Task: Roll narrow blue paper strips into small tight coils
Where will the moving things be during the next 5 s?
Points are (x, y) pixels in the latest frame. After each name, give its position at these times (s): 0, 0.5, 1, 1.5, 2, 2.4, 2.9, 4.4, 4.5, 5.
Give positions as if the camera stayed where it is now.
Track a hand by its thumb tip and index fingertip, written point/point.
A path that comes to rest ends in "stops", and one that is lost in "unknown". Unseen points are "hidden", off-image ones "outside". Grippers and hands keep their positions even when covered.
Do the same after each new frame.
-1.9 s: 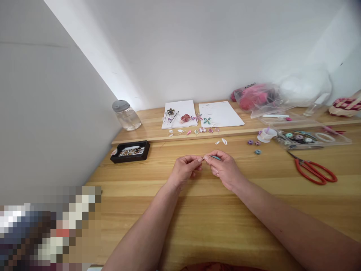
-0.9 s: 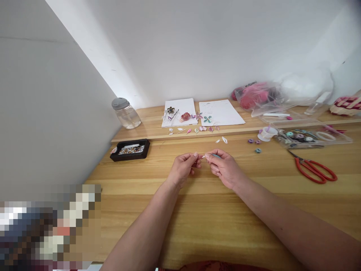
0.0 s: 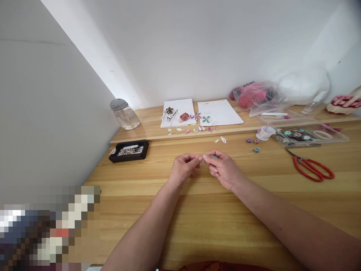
narrow blue strip: (212, 156) (213, 156) (212, 156) (209, 156) (202, 151) (205, 160) (208, 155) (203, 151) (201, 149) (199, 152)
left hand: (203, 157)/(202, 159) (203, 157)/(201, 160) (204, 156)/(201, 160) (200, 155)/(198, 159) (195, 151)/(193, 155) (202, 160)/(199, 164) (200, 156)/(197, 159) (196, 152)/(193, 155) (193, 150)/(191, 154) (196, 152)/(192, 157)
right hand: (203, 156)/(209, 159) (204, 156)/(209, 158) (204, 156)/(208, 159) (202, 157)/(205, 159) (199, 161)/(202, 166) (208, 157)/(206, 158) (202, 158)/(206, 161) (200, 161)/(205, 164) (199, 162)/(204, 166) (208, 156)/(207, 157)

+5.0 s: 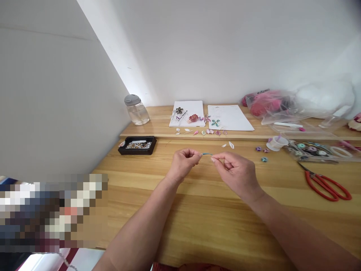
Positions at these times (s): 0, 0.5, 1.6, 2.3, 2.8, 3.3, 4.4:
narrow blue strip: (206, 154) (213, 165) (211, 152) (221, 171) (209, 153) (219, 170) (219, 171)
left hand: (204, 154)/(199, 158) (210, 164)/(206, 167) (203, 153)/(200, 157) (213, 169)/(208, 170) (202, 152)/(199, 155) (211, 168)/(207, 169) (212, 167)/(207, 169)
right hand: (216, 159)/(214, 160) (217, 157)/(214, 159) (204, 166)/(207, 171) (213, 159)/(212, 160) (205, 166)/(208, 171) (215, 158)/(215, 160) (215, 158)/(214, 161)

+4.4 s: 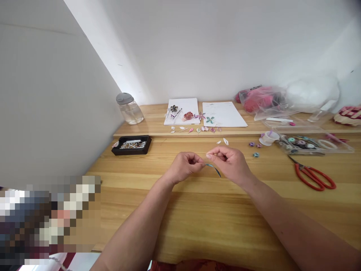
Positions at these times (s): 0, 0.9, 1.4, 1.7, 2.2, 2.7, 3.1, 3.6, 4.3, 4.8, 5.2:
narrow blue strip: (214, 167) (201, 155) (215, 165) (207, 151) (200, 152) (214, 165) (215, 165) (211, 157) (201, 157) (211, 155) (203, 151)
left hand: (206, 164)/(202, 166) (200, 154)/(196, 158) (206, 163)/(202, 165) (200, 152)/(196, 155) (198, 152)/(194, 156) (206, 162)/(201, 165) (206, 164)/(202, 165) (203, 155)/(199, 158) (201, 158)/(198, 160) (203, 154)/(199, 158) (196, 152)/(194, 154)
right hand: (209, 155)/(209, 158) (207, 158)/(208, 161) (208, 155)/(210, 157) (202, 160)/(207, 163) (206, 158)/(207, 160) (209, 154)/(209, 157) (208, 154)/(209, 157) (205, 157)/(208, 159) (206, 158)/(207, 161) (205, 158)/(208, 160) (199, 162)/(203, 168)

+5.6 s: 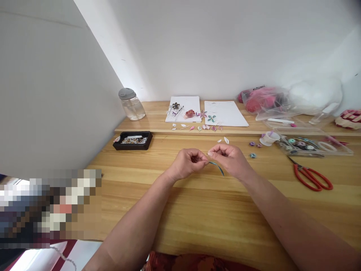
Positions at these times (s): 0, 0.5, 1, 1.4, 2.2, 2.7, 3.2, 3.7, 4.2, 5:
narrow blue strip: (217, 166) (205, 147) (208, 157) (209, 159) (209, 157) (209, 157) (209, 159) (218, 163) (205, 147) (214, 155)
left hand: (208, 162)/(205, 163) (197, 147)/(195, 149) (207, 159)/(203, 161) (209, 159)/(206, 161) (207, 153)/(208, 156) (209, 159)/(207, 160) (209, 159)/(206, 161) (208, 159)/(205, 161) (198, 147)/(195, 149) (206, 154)/(202, 156)
right hand: (209, 153)/(211, 156) (200, 160)/(204, 163) (209, 152)/(209, 154) (210, 152)/(209, 154) (210, 152)/(208, 155) (209, 152)/(208, 155) (209, 153)/(208, 155) (208, 152)/(210, 155) (199, 158)/(202, 163) (205, 155)/(208, 156)

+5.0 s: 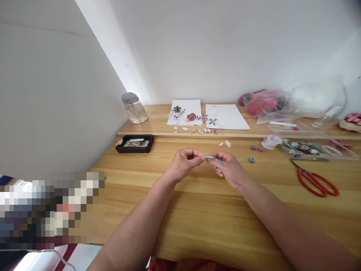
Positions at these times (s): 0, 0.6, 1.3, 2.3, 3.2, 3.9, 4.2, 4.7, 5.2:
narrow blue strip: (215, 159) (204, 157) (211, 155) (214, 157) (219, 165) (204, 157) (218, 170) (211, 152) (209, 150)
left hand: (207, 158)/(203, 160) (200, 156)/(198, 158) (203, 153)/(200, 156) (205, 154)/(202, 156) (209, 162)/(206, 163) (199, 156)/(199, 158) (207, 163)/(207, 166) (202, 151)/(199, 154) (201, 150)/(199, 154)
right hand: (206, 159)/(209, 160) (204, 161)/(206, 165) (205, 161)/(209, 164) (205, 160)/(211, 164) (209, 156)/(212, 159) (203, 163)/(205, 167) (211, 155)/(213, 159) (205, 162)/(207, 163) (207, 158)/(212, 145)

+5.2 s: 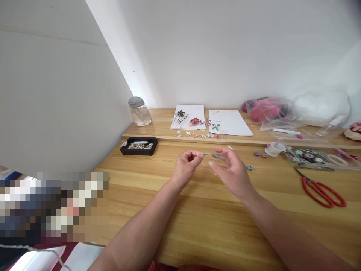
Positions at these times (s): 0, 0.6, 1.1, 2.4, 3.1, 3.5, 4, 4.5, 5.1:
narrow blue strip: (213, 155) (222, 162) (222, 162) (222, 162) (218, 161) (208, 152) (221, 174) (211, 154) (218, 169)
left hand: (205, 154)/(202, 158) (211, 160)/(210, 163) (211, 162)/(210, 163) (210, 163)/(208, 163) (210, 160)/(207, 163) (200, 153)/(199, 155) (212, 170)/(209, 172) (203, 154)/(200, 157) (210, 166)/(206, 168)
right hand: (210, 162)/(215, 150) (211, 159)/(212, 161) (212, 158)/(216, 163) (211, 159)/(215, 165) (209, 161)/(212, 164) (204, 166)/(207, 171) (215, 160)/(215, 162) (206, 166)/(211, 170) (216, 160)/(215, 161)

